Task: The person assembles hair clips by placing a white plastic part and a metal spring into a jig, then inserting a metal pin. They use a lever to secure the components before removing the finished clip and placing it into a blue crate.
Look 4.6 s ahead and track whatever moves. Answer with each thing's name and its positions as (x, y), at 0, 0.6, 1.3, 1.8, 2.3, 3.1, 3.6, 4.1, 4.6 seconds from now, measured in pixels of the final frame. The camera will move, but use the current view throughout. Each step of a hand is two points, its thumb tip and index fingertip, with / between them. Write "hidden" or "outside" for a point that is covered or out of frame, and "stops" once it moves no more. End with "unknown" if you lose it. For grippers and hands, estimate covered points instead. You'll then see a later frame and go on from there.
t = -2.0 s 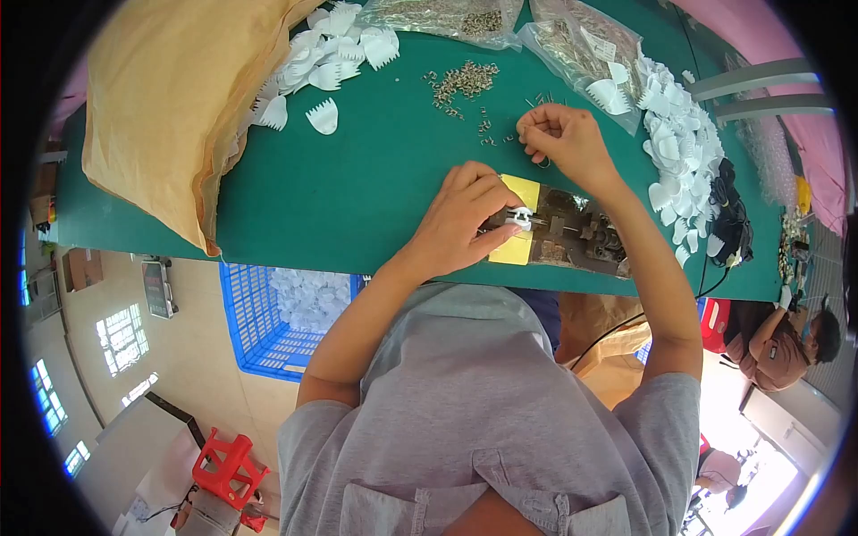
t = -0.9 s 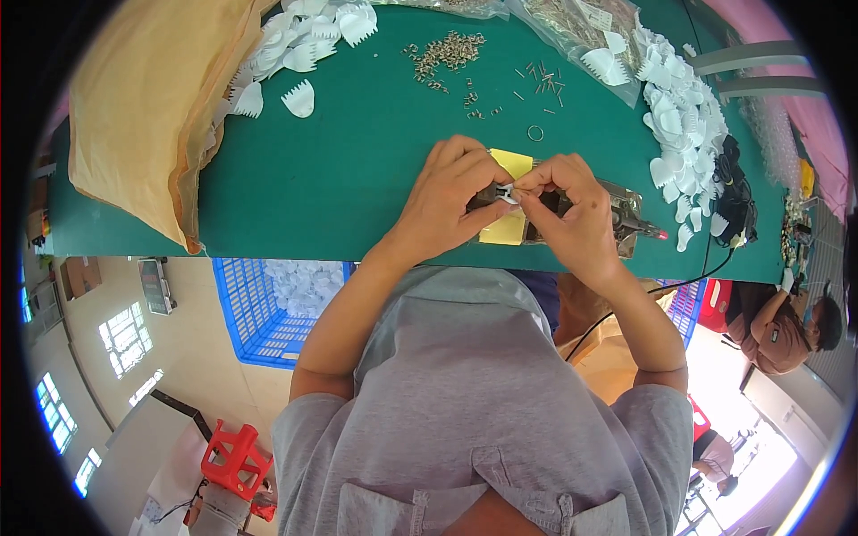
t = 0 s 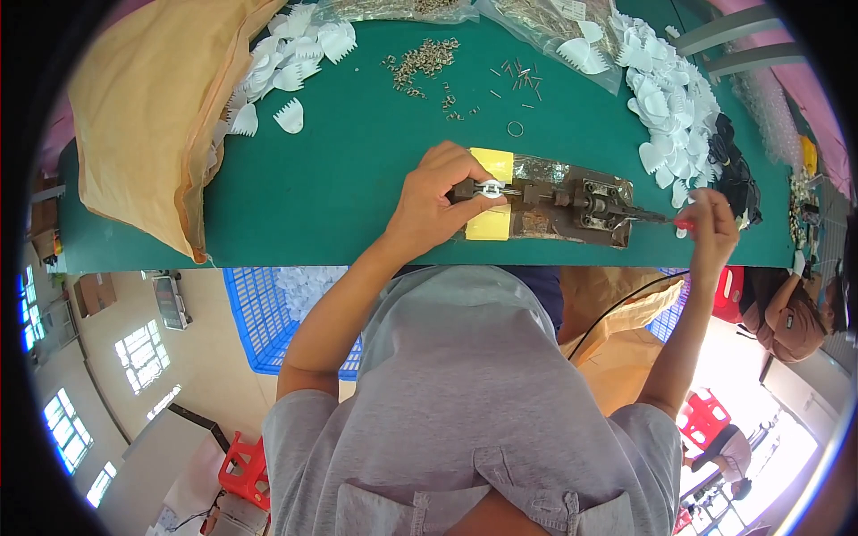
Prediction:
red-tipped jig lever: (682, 224) (654, 217) stops
white toothed clip half: (290, 117) (290, 117) (298, 109) (390, 145) (496, 200) stops
white toothed clip half: (587, 56) (587, 56) (587, 56) (612, 77) (521, 156) (505, 167) (487, 177) (489, 183) (492, 183)
left hand: (499, 203)/(481, 184) (484, 208)/(472, 186) (288, 124)/(294, 108) (480, 219)/(492, 211) (478, 200)/(484, 160) (482, 206)/(491, 175) (478, 203)/(466, 159) (480, 207)/(475, 166) (483, 205)/(489, 177)
right hand: (699, 196)/(685, 197) (691, 189)/(685, 197) (670, 166)/(662, 165) (601, 84)/(602, 58) (535, 160)/(521, 138) (518, 179)/(505, 166) (503, 180)/(499, 173) (506, 210)/(504, 199) (547, 129)/(548, 115)

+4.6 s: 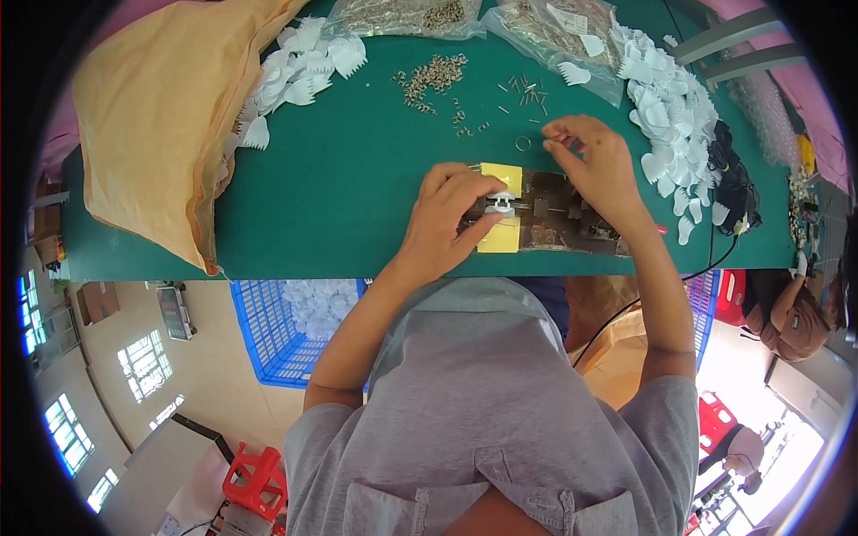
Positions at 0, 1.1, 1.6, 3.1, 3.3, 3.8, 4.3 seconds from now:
right hand: (552, 143)/(552, 129) (542, 199)/(537, 189) (532, 187)/(526, 181) (528, 208)/(529, 201) (527, 208)/(528, 201) (537, 156)/(533, 140) (486, 127)/(490, 122)

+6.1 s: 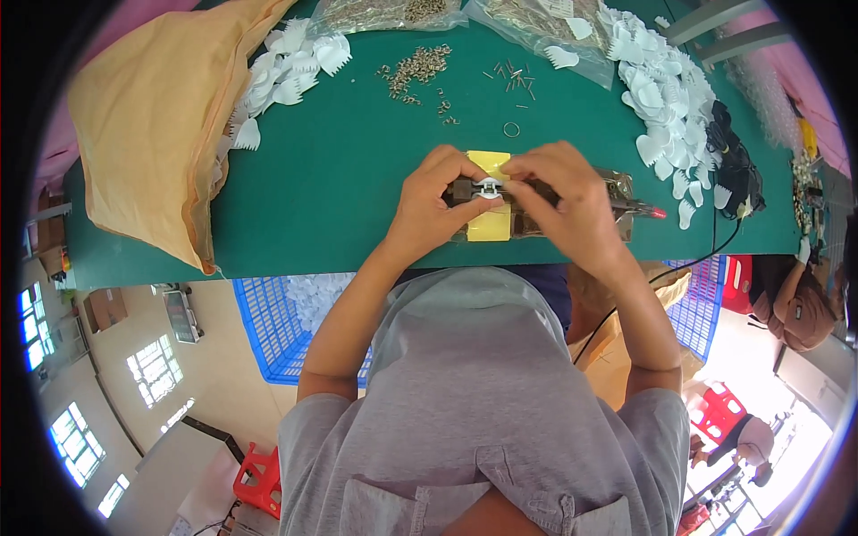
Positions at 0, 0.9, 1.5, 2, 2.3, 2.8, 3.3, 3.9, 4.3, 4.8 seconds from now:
red-tipped jig lever: (656, 212) (656, 212) (656, 212) (656, 212) (656, 212) (656, 212) (656, 212) (656, 212) (656, 212) (676, 217)
small metal spring: hidden hidden hidden hidden (515, 167) (492, 190) stops
right hand: (518, 182)/(519, 169) (497, 160)/(494, 159) (504, 174)/(490, 163) (502, 163)/(493, 152) (527, 168)/(522, 162) (504, 189)/(501, 184) (501, 190)/(500, 186) (499, 185)/(502, 166) (510, 182)/(510, 162) (691, 193)/(682, 200)

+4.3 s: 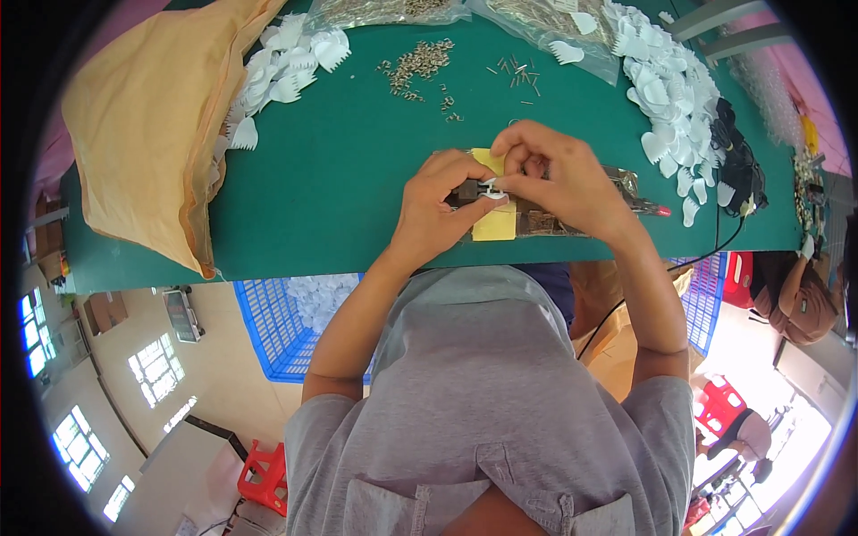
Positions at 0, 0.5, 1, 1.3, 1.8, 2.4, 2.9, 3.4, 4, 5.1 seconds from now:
red-tipped jig lever: (661, 210) (680, 216) (680, 215) (668, 213) stops
white toothed clip half: hidden hidden hidden hidden hidden (444, 181) (469, 246) (495, 213) (493, 199) (495, 197)
white toothed clip half: (566, 52) (566, 52) (566, 52) (566, 52) (566, 52) (554, 60) (544, 106) (511, 176) (505, 162) (495, 184)
left hand: (492, 202)/(487, 182) (493, 199)/(488, 184) (490, 200)/(484, 184) (322, 247)/(312, 213) (275, 106)/(276, 91) (436, 200)/(425, 148) (462, 260)/(488, 202) (484, 217)/(498, 210) (482, 201)/(471, 157) (491, 205)/(480, 142)
right hand: (514, 180)/(514, 160) (695, 191)/(685, 198) (705, 190)/(685, 183) (692, 189)/(675, 186) (679, 172)/(674, 167) (557, 59)/(560, 57) (550, 101)/(532, 106) (528, 154)/(526, 149) (516, 156)/(509, 152) (529, 118)/(529, 110)

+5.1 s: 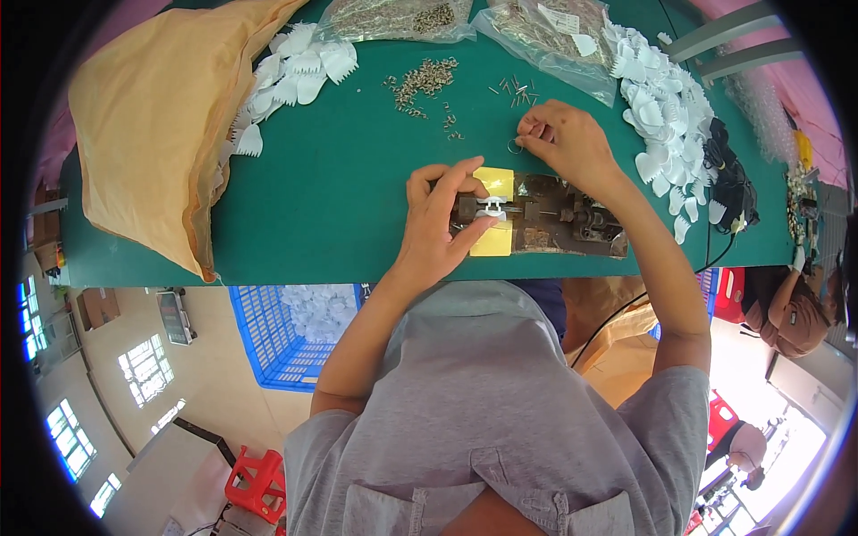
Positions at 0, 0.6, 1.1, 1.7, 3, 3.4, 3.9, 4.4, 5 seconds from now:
thin metal pin: hidden (520, 144) (508, 205) hidden hidden hidden hidden hidden hidden
small metal spring: hidden hidden hidden hidden hidden (463, 134) (492, 112) (506, 175) (497, 207)
right hand: (527, 137)/(527, 129) (526, 158)/(520, 147) (515, 209)/(517, 204) (549, 168)/(545, 161) (520, 193)/(517, 176) (473, 140)/(470, 131) (498, 112)/(499, 105) (514, 176)/(509, 169) (506, 210)/(505, 204)

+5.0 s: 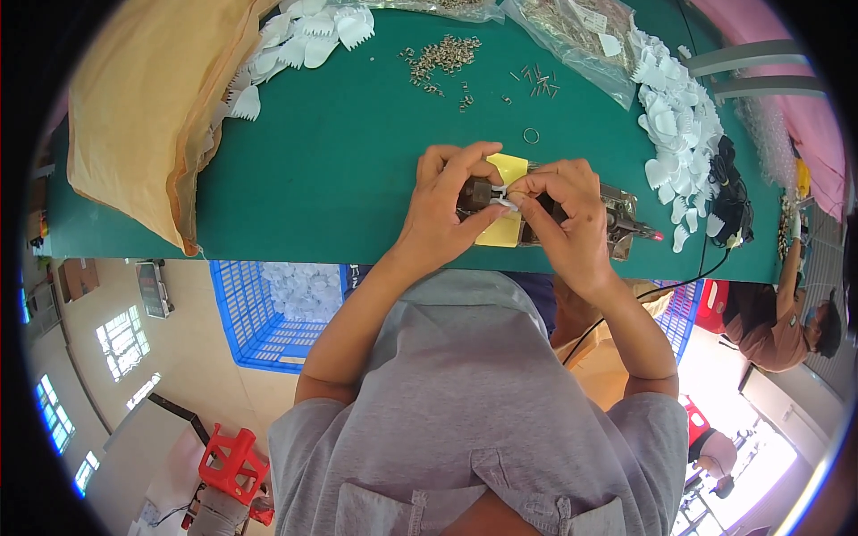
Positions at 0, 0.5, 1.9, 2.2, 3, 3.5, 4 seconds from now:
left hand: (495, 208)/(495, 146) (494, 207)/(495, 144) (507, 208)/(504, 187) (509, 210)/(507, 191) (505, 211)/(505, 198) (505, 208)/(505, 195) (505, 207)/(502, 187)
right hand: (518, 200)/(518, 194) (519, 199)/(522, 187) (660, 223)/(654, 220) (657, 217)/(649, 218) (661, 217)/(653, 215) (531, 201)/(533, 190) (664, 229)/(658, 223)

